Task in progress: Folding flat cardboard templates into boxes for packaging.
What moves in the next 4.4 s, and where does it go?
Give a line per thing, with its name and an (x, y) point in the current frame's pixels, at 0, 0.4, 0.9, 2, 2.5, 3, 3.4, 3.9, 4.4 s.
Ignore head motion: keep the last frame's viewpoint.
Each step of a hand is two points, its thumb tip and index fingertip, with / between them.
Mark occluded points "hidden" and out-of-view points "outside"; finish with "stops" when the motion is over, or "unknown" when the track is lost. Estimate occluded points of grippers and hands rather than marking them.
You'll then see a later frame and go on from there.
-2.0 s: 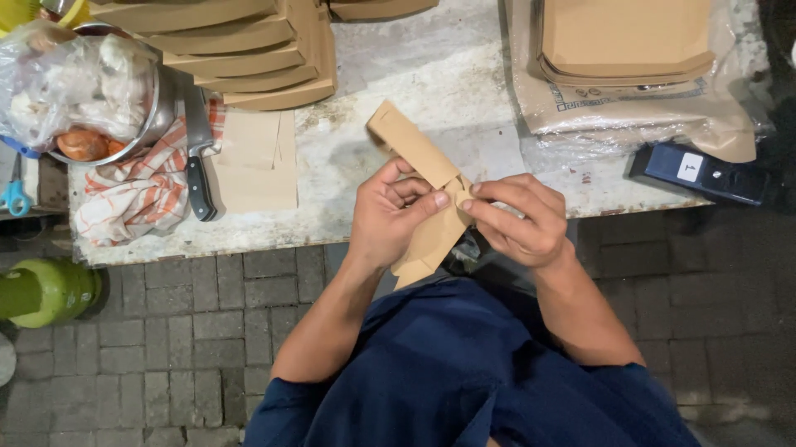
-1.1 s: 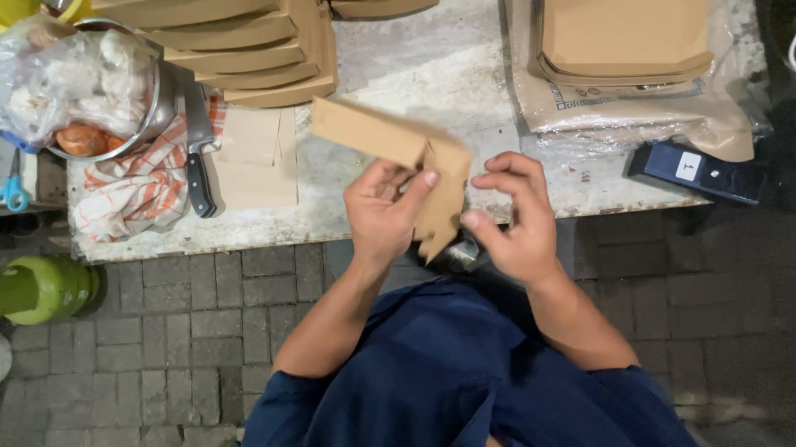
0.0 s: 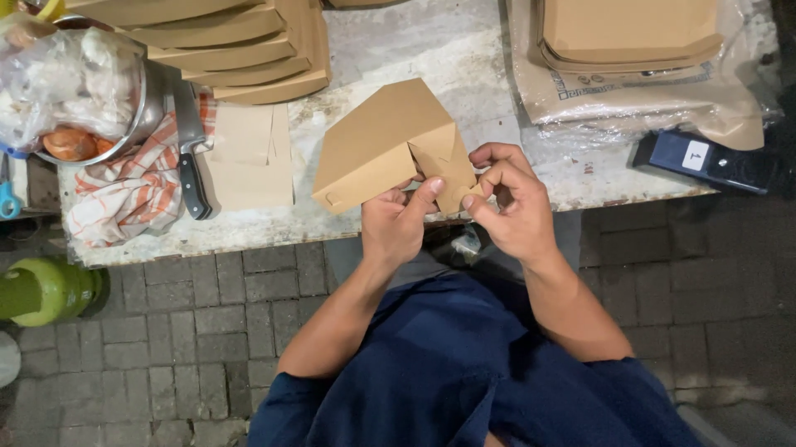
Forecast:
brown cardboard box: (392, 147) (397, 154) (420, 152) (474, 172) (454, 158) (439, 142) (425, 57) (385, 24) (386, 30)
brown cardboard box template: (629, 22) (629, 22) (629, 22) (629, 22) (629, 22) (629, 22) (629, 22) (629, 22) outside
left hand: (440, 179)/(432, 175) (459, 183)/(456, 185) (462, 172)/(463, 146) (476, 231)/(438, 177) (453, 200)/(419, 161) (458, 198)/(413, 158) (398, 113)/(402, 75) (375, 82)/(372, 48) (588, 57)/(586, 54)
right hand: (461, 197)/(483, 199) (454, 196)/(484, 179) (457, 200)/(497, 129) (479, 168)/(526, 120) (455, 233)/(455, 205) (442, 236)/(456, 188) (459, 201)/(482, 163) (523, 183)/(521, 177) (527, 172)/(527, 172)

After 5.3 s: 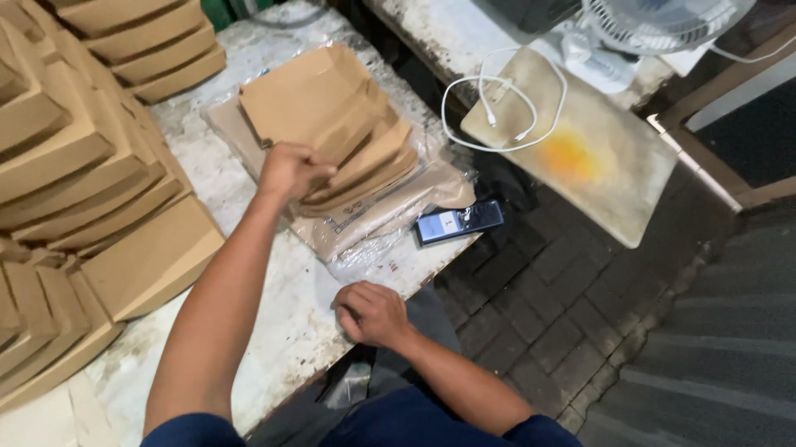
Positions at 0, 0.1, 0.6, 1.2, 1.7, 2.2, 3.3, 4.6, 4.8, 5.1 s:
brown cardboard box template: (317, 114) (311, 116) (312, 128) (266, 260) (247, 269) (247, 243) (229, 249) (204, 298) (229, 276) (240, 268)
left hand: (335, 177)/(327, 176) (322, 171)/(316, 169) (286, 213)/(299, 214) (361, 338)/(353, 320) (333, 308)/(334, 305) (346, 281)/(345, 271) (340, 280)/(339, 265) (291, 297)/(298, 300) (295, 298)/(296, 287) (317, 300)/(302, 288)
right hand: (339, 307)/(339, 308) (339, 307)/(340, 308) (357, 296)/(359, 280) (368, 262)/(376, 240) (357, 278)/(356, 273) (360, 272)/(368, 245) (346, 278)/(349, 265) (319, 316)/(320, 301) (324, 302)/(325, 303) (329, 299)/(335, 302)

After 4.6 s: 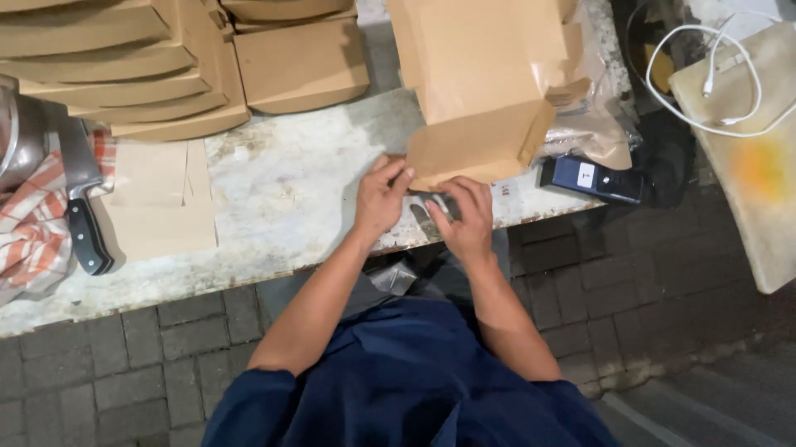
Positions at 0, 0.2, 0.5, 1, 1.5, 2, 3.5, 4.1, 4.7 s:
brown cardboard box template: (479, 99) (492, 95) (487, 100) (486, 101) (506, 105) (434, 124) (421, 173) (452, 180) (418, 178)
left hand: (414, 170)/(418, 176) (411, 174)/(416, 165) (428, 186)/(418, 169) (432, 189)/(427, 178) (433, 189)/(430, 183) (367, 188)/(360, 181) (417, 217)/(414, 207) (417, 243)/(432, 226) (387, 196)/(354, 142)
right hand: (429, 201)/(440, 187) (436, 192)/(437, 192) (441, 191)/(445, 196) (438, 195)/(442, 196) (435, 200)/(435, 191) (497, 203)/(516, 192) (442, 226)/(440, 222) (437, 227)/(450, 205) (423, 230)/(426, 199)

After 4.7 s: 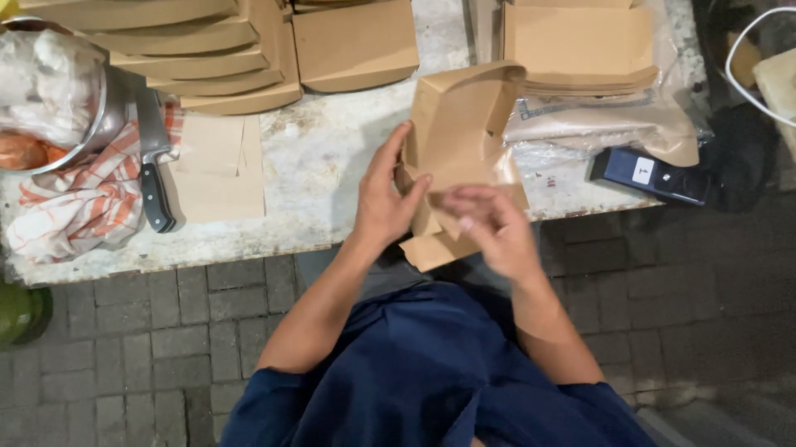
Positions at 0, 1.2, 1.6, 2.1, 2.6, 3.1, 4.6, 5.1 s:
brown cardboard box template: (460, 161) (412, 165) (408, 161) (398, 185) (399, 182) (391, 168) (389, 171) (383, 165)
left hand: (427, 178)/(399, 122) (455, 208)/(461, 191) (451, 204)/(461, 191) (449, 199)/(446, 191) (449, 200)/(449, 201) (440, 196)/(444, 197) (443, 194)/(447, 199) (455, 191)/(454, 206)
right hand: (461, 214)/(466, 184) (475, 181)/(481, 173) (460, 193)/(481, 162) (464, 197)/(459, 192) (465, 193)/(488, 175) (460, 198)/(456, 190) (468, 207)/(492, 194) (459, 212)/(480, 198)

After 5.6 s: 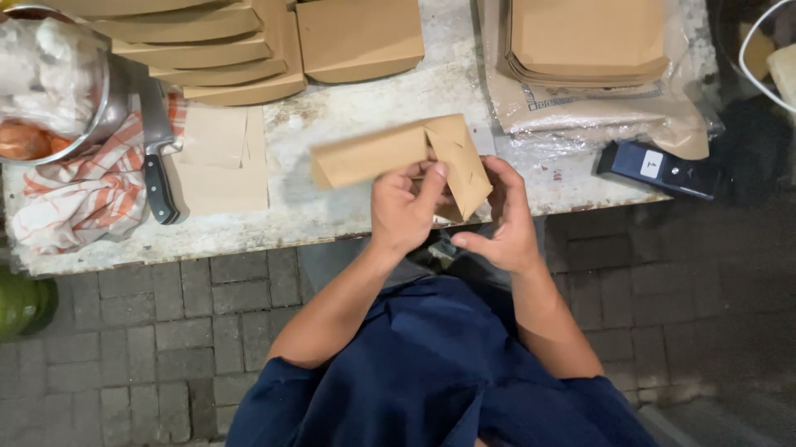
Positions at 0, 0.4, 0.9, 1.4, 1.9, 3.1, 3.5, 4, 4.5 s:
brown cardboard box template: (410, 155) (408, 159) (408, 155) (430, 155) (429, 159) (385, 174) (395, 176) (410, 181) (408, 178)
left hand: (445, 164)/(448, 164) (488, 200)/(473, 174) (405, 129)/(400, 124) (504, 218)/(477, 177) (442, 162)/(445, 167) (455, 185)/(452, 167) (439, 182)/(432, 165) (445, 183)/(429, 157) (445, 182)/(433, 153)
right hand: (449, 235)/(493, 158) (456, 207)/(518, 148) (455, 250)/(490, 159) (479, 207)/(498, 152) (482, 191)/(484, 173) (460, 196)/(470, 186) (471, 174)/(487, 157) (469, 170)/(496, 170) (471, 177)/(468, 177)

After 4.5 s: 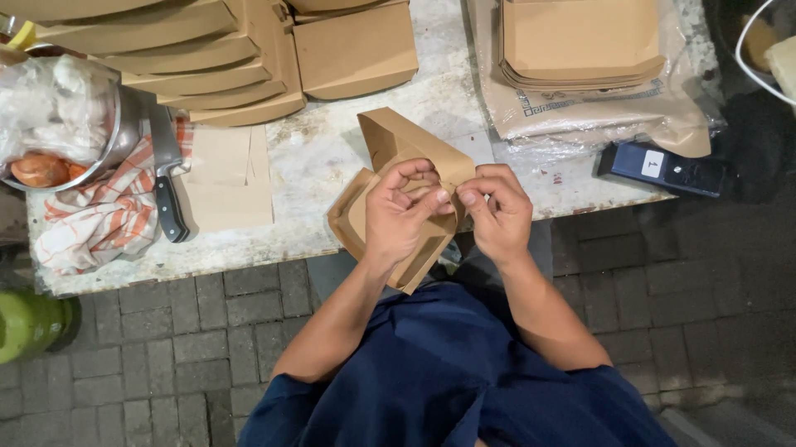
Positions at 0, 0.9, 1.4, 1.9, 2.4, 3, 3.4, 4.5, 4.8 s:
brown cardboard box template: (404, 189) (394, 183) (418, 192) (453, 147) (442, 158) (465, 153) (458, 151) (444, 155) (444, 156)
left hand: (442, 191)/(428, 163) (424, 186)/(420, 172) (423, 188)/(418, 176) (415, 194)/(380, 152) (441, 203)/(393, 136) (427, 200)/(388, 144) (456, 223)/(398, 148) (456, 228)/(401, 150) (457, 229)/(402, 153)
right hand: (466, 186)/(464, 185) (477, 217)/(492, 166) (474, 206)/(506, 170) (497, 188)/(547, 171) (463, 219)/(473, 213) (494, 210)/(536, 210) (478, 211)/(499, 206) (460, 233)/(468, 206) (480, 228)/(466, 207)

